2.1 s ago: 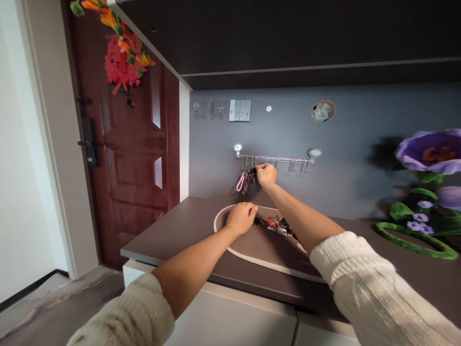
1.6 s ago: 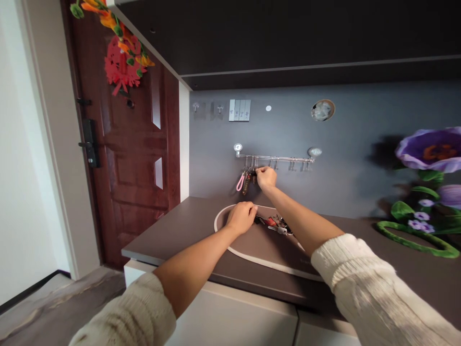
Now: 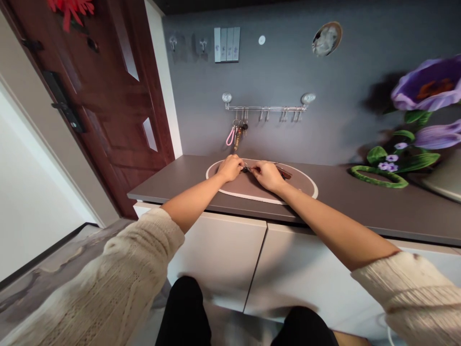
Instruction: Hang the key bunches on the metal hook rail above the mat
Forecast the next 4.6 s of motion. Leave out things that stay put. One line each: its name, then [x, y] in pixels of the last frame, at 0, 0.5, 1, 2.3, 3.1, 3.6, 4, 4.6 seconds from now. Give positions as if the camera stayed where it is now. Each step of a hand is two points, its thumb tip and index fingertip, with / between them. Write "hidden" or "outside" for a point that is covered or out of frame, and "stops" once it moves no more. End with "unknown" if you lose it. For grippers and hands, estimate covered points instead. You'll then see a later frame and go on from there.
black-headed key bunch: [246, 169] [247, 171] [247, 171] [255, 158] [249, 129] [249, 125] [250, 126] [250, 129]
left hand: [242, 167]/[244, 168] [246, 165]/[248, 167] [248, 165]/[249, 168] [246, 159]/[245, 165] [242, 157]/[242, 163] stops
right hand: [252, 169]/[249, 172] [253, 168]/[250, 169] [253, 167]/[251, 168] [259, 151]/[257, 154] [254, 124]/[251, 127] [254, 117]/[251, 120] [254, 120]/[253, 121] [256, 123]/[254, 126]

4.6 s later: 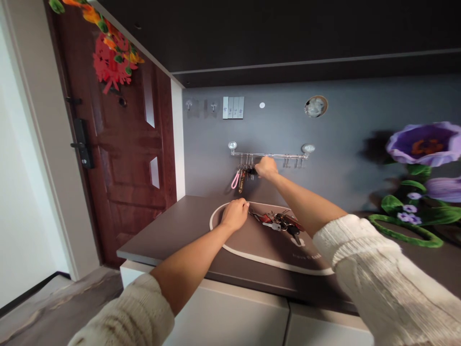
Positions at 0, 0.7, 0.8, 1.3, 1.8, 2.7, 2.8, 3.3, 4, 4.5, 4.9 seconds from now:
silver key bunch: hidden hidden hidden [260, 217] [257, 217] [260, 214] [261, 215] [261, 214] [262, 212] [268, 199] [264, 185]
left hand: [247, 203]/[247, 209] [248, 204]/[247, 209] [248, 204]/[247, 209] [249, 209]/[247, 208] [250, 209]/[247, 210] [259, 205]/[258, 209] [259, 205]/[259, 208] [263, 204]/[261, 207] [256, 199]/[257, 209] [255, 203]/[255, 212] [255, 203]/[255, 212]
right hand: [258, 168]/[256, 170] [256, 175]/[256, 175] [258, 178]/[257, 178] [267, 209]/[263, 209] [263, 213]/[259, 215] [265, 208]/[261, 208] [264, 207]/[260, 208] [264, 207]/[261, 209] [266, 204]/[263, 206] [272, 190]/[270, 193] [269, 179]/[267, 181]

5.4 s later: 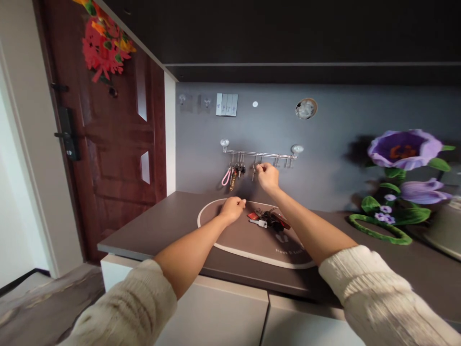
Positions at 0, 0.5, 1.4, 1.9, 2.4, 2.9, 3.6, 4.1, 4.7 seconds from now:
left hand: [245, 200]/[245, 209] [246, 200]/[246, 209] [247, 202]/[246, 210] [257, 214]/[255, 218] [261, 225]/[260, 225] [257, 217]/[256, 220] [258, 210]/[253, 218] [261, 212]/[255, 216] [266, 213]/[259, 217]
right hand: [259, 166]/[256, 168] [260, 163]/[257, 166] [259, 173]/[256, 175] [267, 193]/[265, 195] [268, 215]/[263, 213] [269, 215]/[264, 214] [265, 219]/[258, 214] [262, 219]/[258, 216] [262, 217]/[261, 210]

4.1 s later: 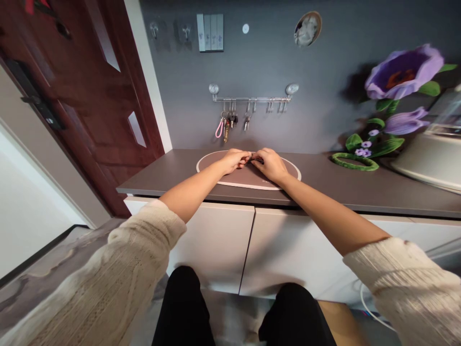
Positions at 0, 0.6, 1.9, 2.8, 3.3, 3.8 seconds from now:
small silver key on ring: [251, 158] [253, 159] [252, 155] [261, 134] [257, 117] [256, 118]
left hand: [254, 155]/[248, 158] [257, 154]/[252, 159] [254, 145]/[249, 155] [250, 149]/[245, 155] stops
right hand: [255, 161]/[251, 160] [255, 159]/[254, 154] [257, 153]/[255, 155] [265, 129]/[264, 134] [261, 111]/[259, 115] [260, 114]/[258, 116]

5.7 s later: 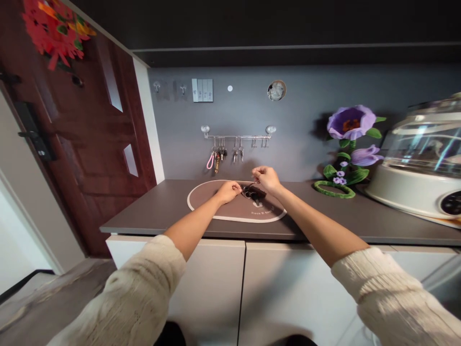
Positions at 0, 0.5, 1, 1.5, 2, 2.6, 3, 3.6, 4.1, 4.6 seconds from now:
key bunch with red tag: hidden hidden hidden hidden hidden [260, 185] [258, 180] [254, 178] [250, 180] [256, 173]
left hand: [242, 191]/[242, 192] [241, 190]/[243, 189] [243, 184]/[245, 184] [243, 185]/[244, 186] [243, 186]/[245, 187] [243, 183]/[246, 184] [247, 181]/[250, 181] [251, 171]/[253, 172] [249, 171]/[250, 173] [246, 172]/[248, 174]
right hand: [253, 171]/[252, 173] [255, 182]/[254, 183] [264, 180]/[261, 178] [261, 186]/[258, 186] [259, 186]/[258, 188] [263, 181]/[260, 184] [260, 173]/[259, 177] [256, 171]/[256, 173] [253, 172]/[253, 175] [257, 162]/[258, 166]

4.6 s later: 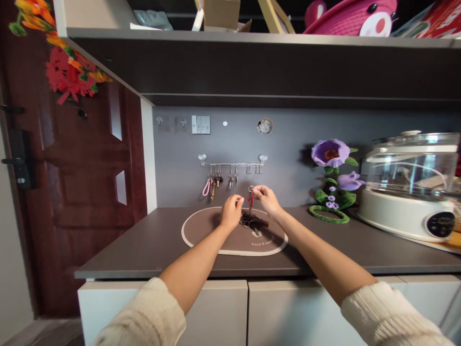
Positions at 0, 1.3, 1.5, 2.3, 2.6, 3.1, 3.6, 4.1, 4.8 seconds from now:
key bunch with red tag: [251, 199] [249, 184] stops
left hand: [242, 199]/[243, 200] [233, 200]/[236, 203] [234, 200]/[236, 203] [242, 213]/[243, 216] [242, 215]/[244, 217] [245, 214]/[247, 215] [247, 211]/[248, 213] [246, 209]/[247, 211] [246, 207]/[246, 206]
right hand: [252, 188]/[253, 192] [249, 177]/[249, 178] [250, 181]/[250, 182] [251, 218]/[252, 219] [253, 221]/[251, 221] [254, 214]/[251, 215] [252, 209]/[248, 210] [251, 208]/[249, 207] [256, 203]/[255, 205]

